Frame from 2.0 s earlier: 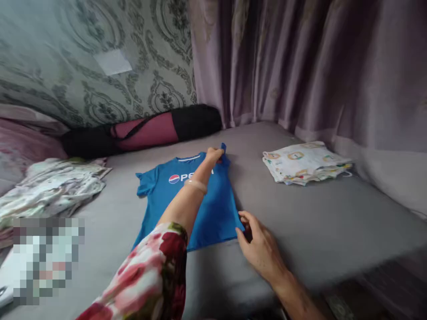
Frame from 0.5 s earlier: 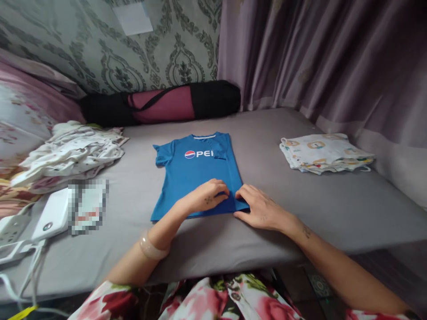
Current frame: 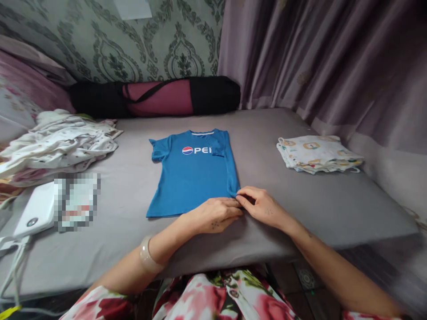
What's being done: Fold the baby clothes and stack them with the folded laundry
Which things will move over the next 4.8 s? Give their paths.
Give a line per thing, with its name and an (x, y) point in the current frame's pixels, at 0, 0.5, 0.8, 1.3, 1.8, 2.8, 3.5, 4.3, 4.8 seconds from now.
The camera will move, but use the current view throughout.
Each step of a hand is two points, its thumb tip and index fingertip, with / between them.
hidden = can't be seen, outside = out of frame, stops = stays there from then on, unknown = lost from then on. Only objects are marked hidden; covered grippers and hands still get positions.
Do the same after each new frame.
left hand: (238, 217)/(246, 218) (232, 201)/(237, 201) (239, 206)/(241, 202) (242, 218)/(246, 197) (241, 213)/(246, 197) (236, 201)/(237, 197) (210, 184)/(219, 183) (210, 182)/(215, 181) (211, 161)/(212, 163)
right hand: (239, 195)/(236, 199) (235, 182)/(230, 169) (234, 175)/(231, 165) (217, 154)/(222, 145) (218, 141)/(222, 138) (214, 146)/(220, 139) (216, 163)/(222, 152) (220, 213)/(219, 190) (227, 142)/(220, 141)

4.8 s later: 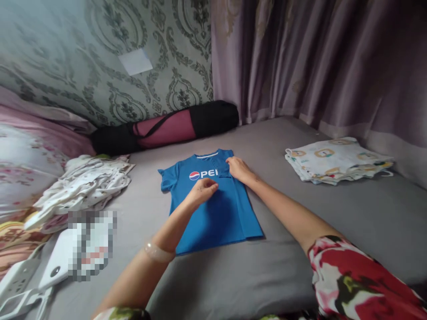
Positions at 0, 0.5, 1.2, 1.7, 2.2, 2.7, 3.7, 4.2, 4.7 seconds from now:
left hand: (218, 186)/(219, 187) (214, 159)/(210, 158) (223, 157)/(227, 154) (225, 168)/(224, 160) (222, 168)/(221, 166) (220, 168)/(219, 166) (216, 168)/(216, 169) (212, 165)/(212, 166) (207, 164)/(208, 162)
right hand: (231, 163)/(225, 162) (223, 166)/(223, 161) (228, 162)/(223, 156) (228, 158)/(229, 151) (231, 157)/(230, 152) (231, 156)/(230, 151) (223, 159)/(224, 152) (219, 165)/(221, 156) (214, 170)/(216, 161)

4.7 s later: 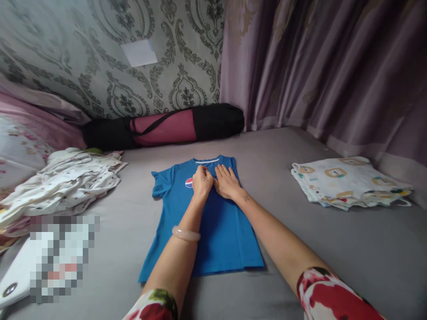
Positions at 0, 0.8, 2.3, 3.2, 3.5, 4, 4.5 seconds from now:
left hand: (205, 171)/(207, 169) (219, 176)/(221, 177) (161, 236)/(162, 220) (159, 247)/(149, 258) (158, 247)/(151, 255) (155, 257)/(152, 243) (187, 216)/(186, 211)
right hand: (213, 178)/(216, 168) (226, 169)/(230, 161) (217, 175)/(221, 164) (247, 240)/(253, 243) (246, 242)/(250, 230) (248, 240)/(249, 231) (215, 237)/(219, 211)

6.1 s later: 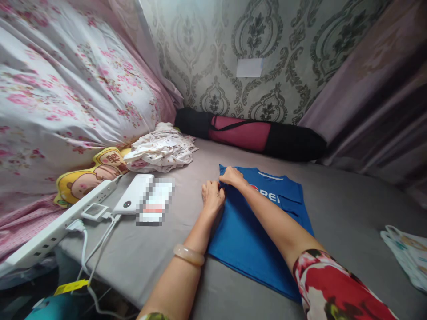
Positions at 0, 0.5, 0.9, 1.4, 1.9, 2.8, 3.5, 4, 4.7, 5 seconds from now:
blue Pepsi T-shirt: (259, 224) (260, 224) (261, 221) (259, 224) (270, 227) (275, 231) stops
left hand: (221, 188)/(220, 187) (223, 186)/(222, 189) (223, 186)/(223, 188) (229, 203)/(223, 205) (229, 224)/(235, 220) (243, 246)/(251, 236) (244, 247)/(246, 250) (247, 230)/(249, 229) (248, 249)/(252, 218) (255, 254)/(254, 217)
right hand: (222, 178)/(224, 176) (219, 167)/(223, 170) (219, 170)/(220, 166) (230, 166)/(229, 166) (251, 167)/(251, 166) (265, 185)/(272, 174) (268, 180)/(268, 171) (258, 172)/(255, 172) (249, 167)/(247, 168) (247, 172)/(245, 168)

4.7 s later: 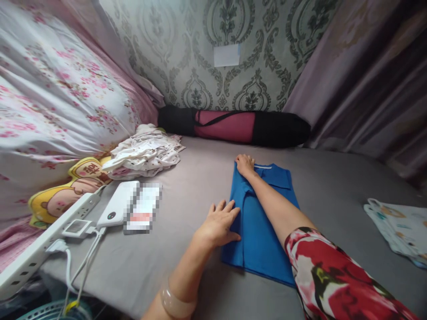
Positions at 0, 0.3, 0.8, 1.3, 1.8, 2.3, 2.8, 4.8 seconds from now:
left hand: (239, 242)/(242, 210) (246, 245)/(243, 210) (247, 258)/(243, 209) (212, 189)/(216, 186) (209, 188)/(212, 185) (210, 189)/(213, 187) (211, 189)/(213, 187) (236, 172)/(241, 165)
right hand: (237, 159)/(236, 160) (235, 164)/(234, 161) (228, 170)/(234, 162) (222, 185)/(229, 175) (217, 205)/(223, 190) (214, 227)/(219, 206) (213, 247)/(211, 228) (256, 184)/(245, 172)

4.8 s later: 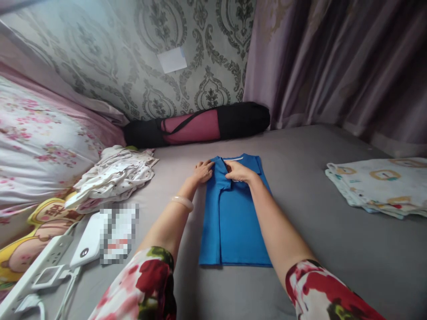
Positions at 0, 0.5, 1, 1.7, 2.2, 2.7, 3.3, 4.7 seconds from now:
right hand: (227, 177)/(216, 169) (225, 182)/(213, 180) (229, 180)/(222, 179) (206, 173)/(211, 165) (199, 168)/(207, 159) (208, 158)/(209, 157) (206, 175)/(210, 167) (205, 251)/(191, 240)

